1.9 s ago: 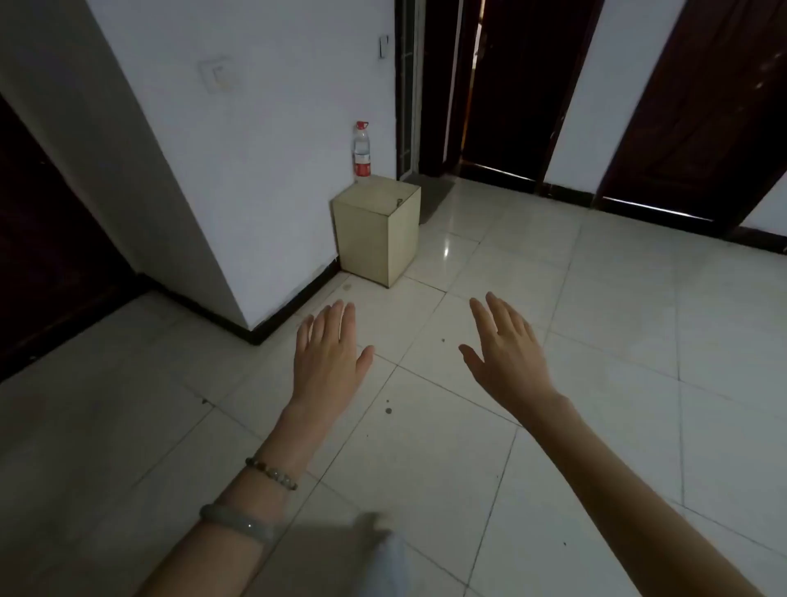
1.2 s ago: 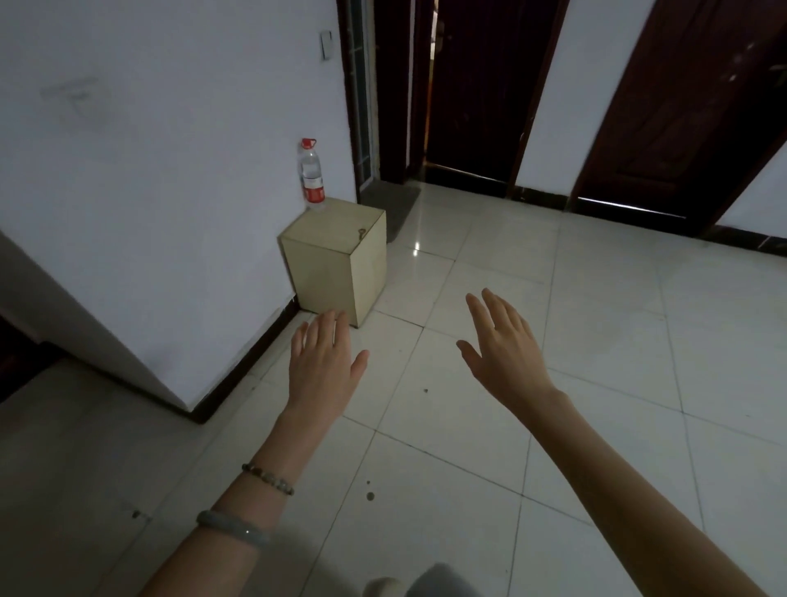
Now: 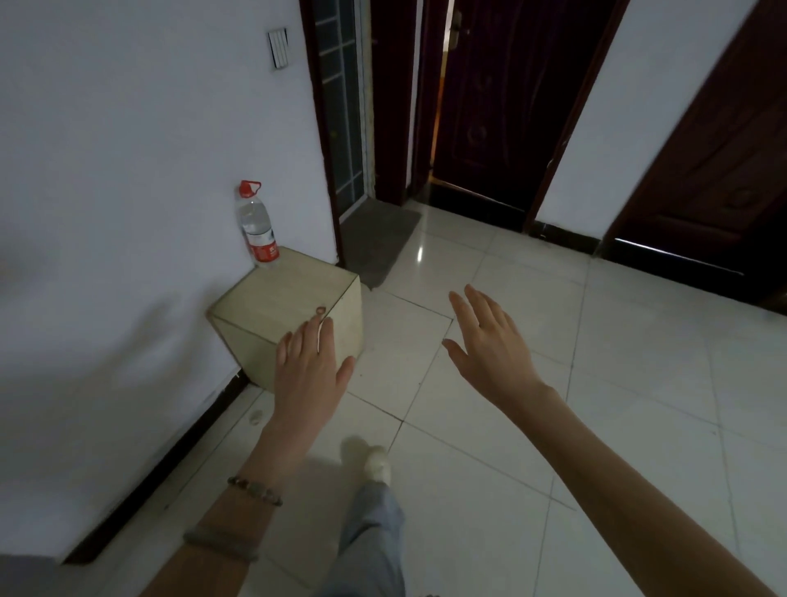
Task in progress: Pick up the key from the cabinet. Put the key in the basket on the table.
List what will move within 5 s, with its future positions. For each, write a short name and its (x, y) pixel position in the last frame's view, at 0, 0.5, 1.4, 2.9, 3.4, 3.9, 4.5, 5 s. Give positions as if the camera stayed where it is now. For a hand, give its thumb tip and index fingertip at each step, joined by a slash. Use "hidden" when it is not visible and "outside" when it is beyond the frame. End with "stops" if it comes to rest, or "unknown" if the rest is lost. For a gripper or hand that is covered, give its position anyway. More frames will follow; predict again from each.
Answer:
brass key with round head: (321, 313) (321, 313) (321, 313) (319, 313) (309, 280) (261, 219) (269, 269) (198, 354)
left hand: (346, 362)/(324, 326) (329, 242)/(310, 219) (288, 214)/(261, 202) (304, 329)/(284, 330) (293, 314)/(272, 315) (246, 264)/(212, 265) (277, 310)/(240, 326) (215, 404)/(169, 450)
right hand: (445, 340)/(454, 290) (378, 226)/(380, 194) (323, 190)/(312, 170) (327, 303)/(324, 304) (310, 282)/(306, 282) (258, 210)/(257, 204) (249, 254)/(250, 260) (168, 343)/(172, 348)

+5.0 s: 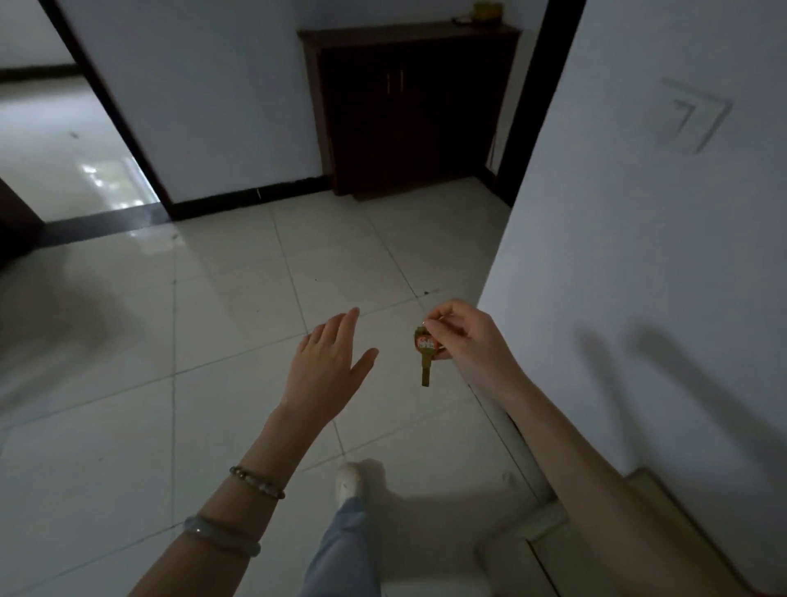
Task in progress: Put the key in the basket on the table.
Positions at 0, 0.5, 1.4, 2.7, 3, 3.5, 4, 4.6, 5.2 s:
brass key with round head: (427, 352) (366, 232) (388, 121) (419, 44) (442, 32) (467, 21) (481, 10) outside outside
left hand: (374, 351)/(352, 311) (324, 239)/(312, 213) (353, 131)/(345, 116) (399, 60)/(398, 49) (421, 50)/(420, 40) (451, 33)/(449, 24) (468, 19)/(467, 10) (475, 7)/outside (483, 9)/outside
right hand: (429, 323)/(426, 326) (367, 208)/(364, 207) (390, 104)/(389, 105) (423, 39)/(421, 34) (446, 26)/(444, 23) (470, 15)/(469, 11) (484, 6)/(482, 1) outside outside

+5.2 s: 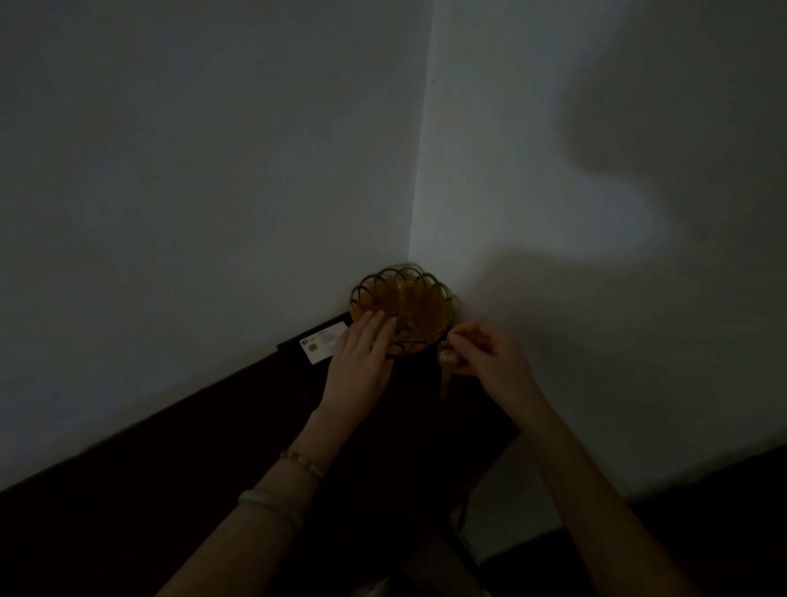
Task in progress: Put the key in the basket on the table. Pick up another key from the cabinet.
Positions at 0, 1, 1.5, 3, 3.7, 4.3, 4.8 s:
brass key with round head: (446, 367) (396, 317) (397, 322) hidden hidden hidden hidden
left hand: (386, 365)/(389, 324) (382, 360)/(390, 349) (379, 355)/(389, 339) outside unknown
right hand: (451, 336)/(449, 339) (394, 304)/(388, 305) (400, 302)/(391, 304) outside unknown

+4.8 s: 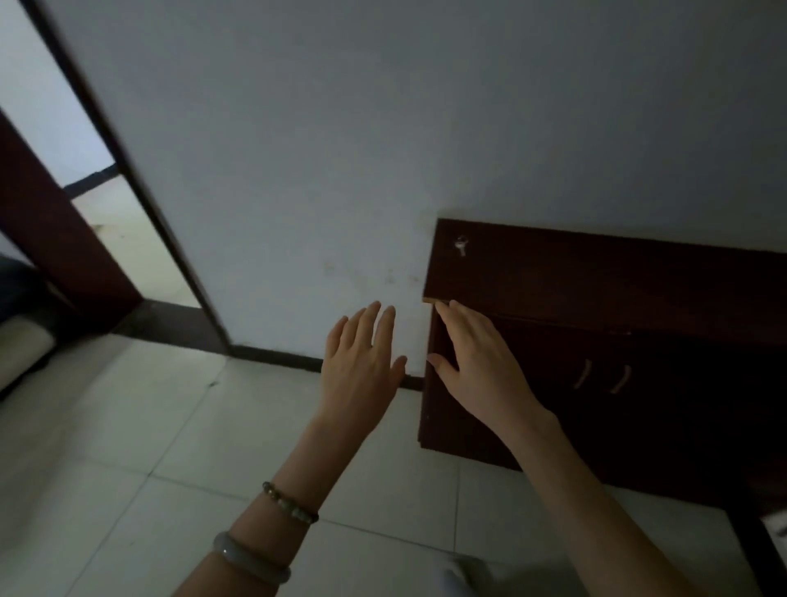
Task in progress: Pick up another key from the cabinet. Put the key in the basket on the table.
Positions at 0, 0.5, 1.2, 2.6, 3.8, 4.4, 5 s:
small silver key: (461, 246) (461, 246) hidden (455, 246) (471, 355) (601, 499) outside
left hand: (403, 356)/(385, 307) (350, 290)/(334, 254) (405, 230)/(406, 203) (426, 227)/(444, 211) (448, 343)/(485, 327) (558, 455)/(597, 440) outside
right hand: (428, 354)/(438, 298) (362, 286)/(366, 244) (419, 223)/(434, 198) (462, 237)/(461, 237) (481, 352)/(477, 345) (625, 502)/(624, 498) outside

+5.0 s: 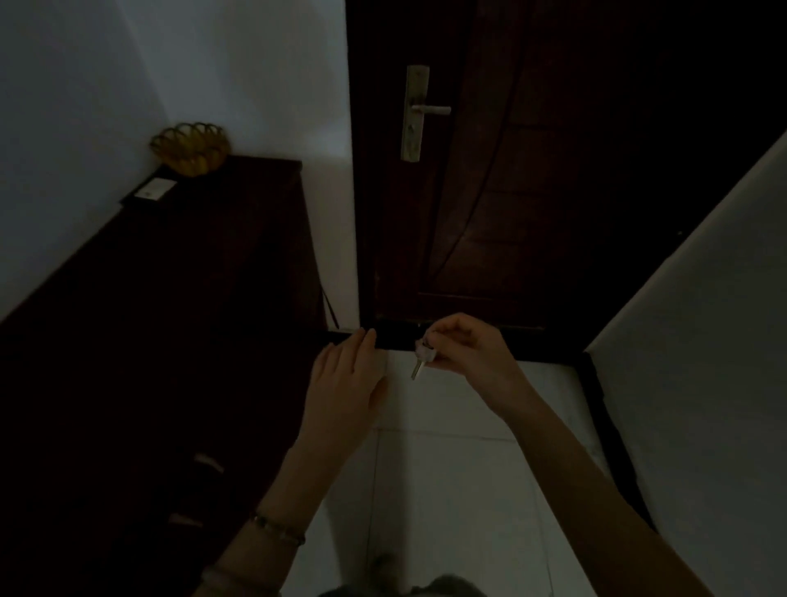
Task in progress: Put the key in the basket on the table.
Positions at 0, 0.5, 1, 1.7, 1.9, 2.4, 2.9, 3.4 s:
small silver key: (423, 356) (367, 234) (307, 154) (210, 113) (193, 117) (195, 155) stops
left hand: (376, 383)/(365, 340) (331, 264)/(311, 237) (289, 188)/(261, 164) (229, 183)/(203, 174) (231, 188)/(206, 180) (229, 189)/(206, 182) (229, 191)/(206, 182) (245, 149)/(215, 131)
right hand: (429, 338)/(424, 334) (367, 218)/(366, 221) (303, 143)/(301, 143) (207, 108)/(205, 105) (189, 115)/(188, 110) (188, 145)/(183, 148) (197, 129)/(188, 130) (263, 123)/(247, 103)

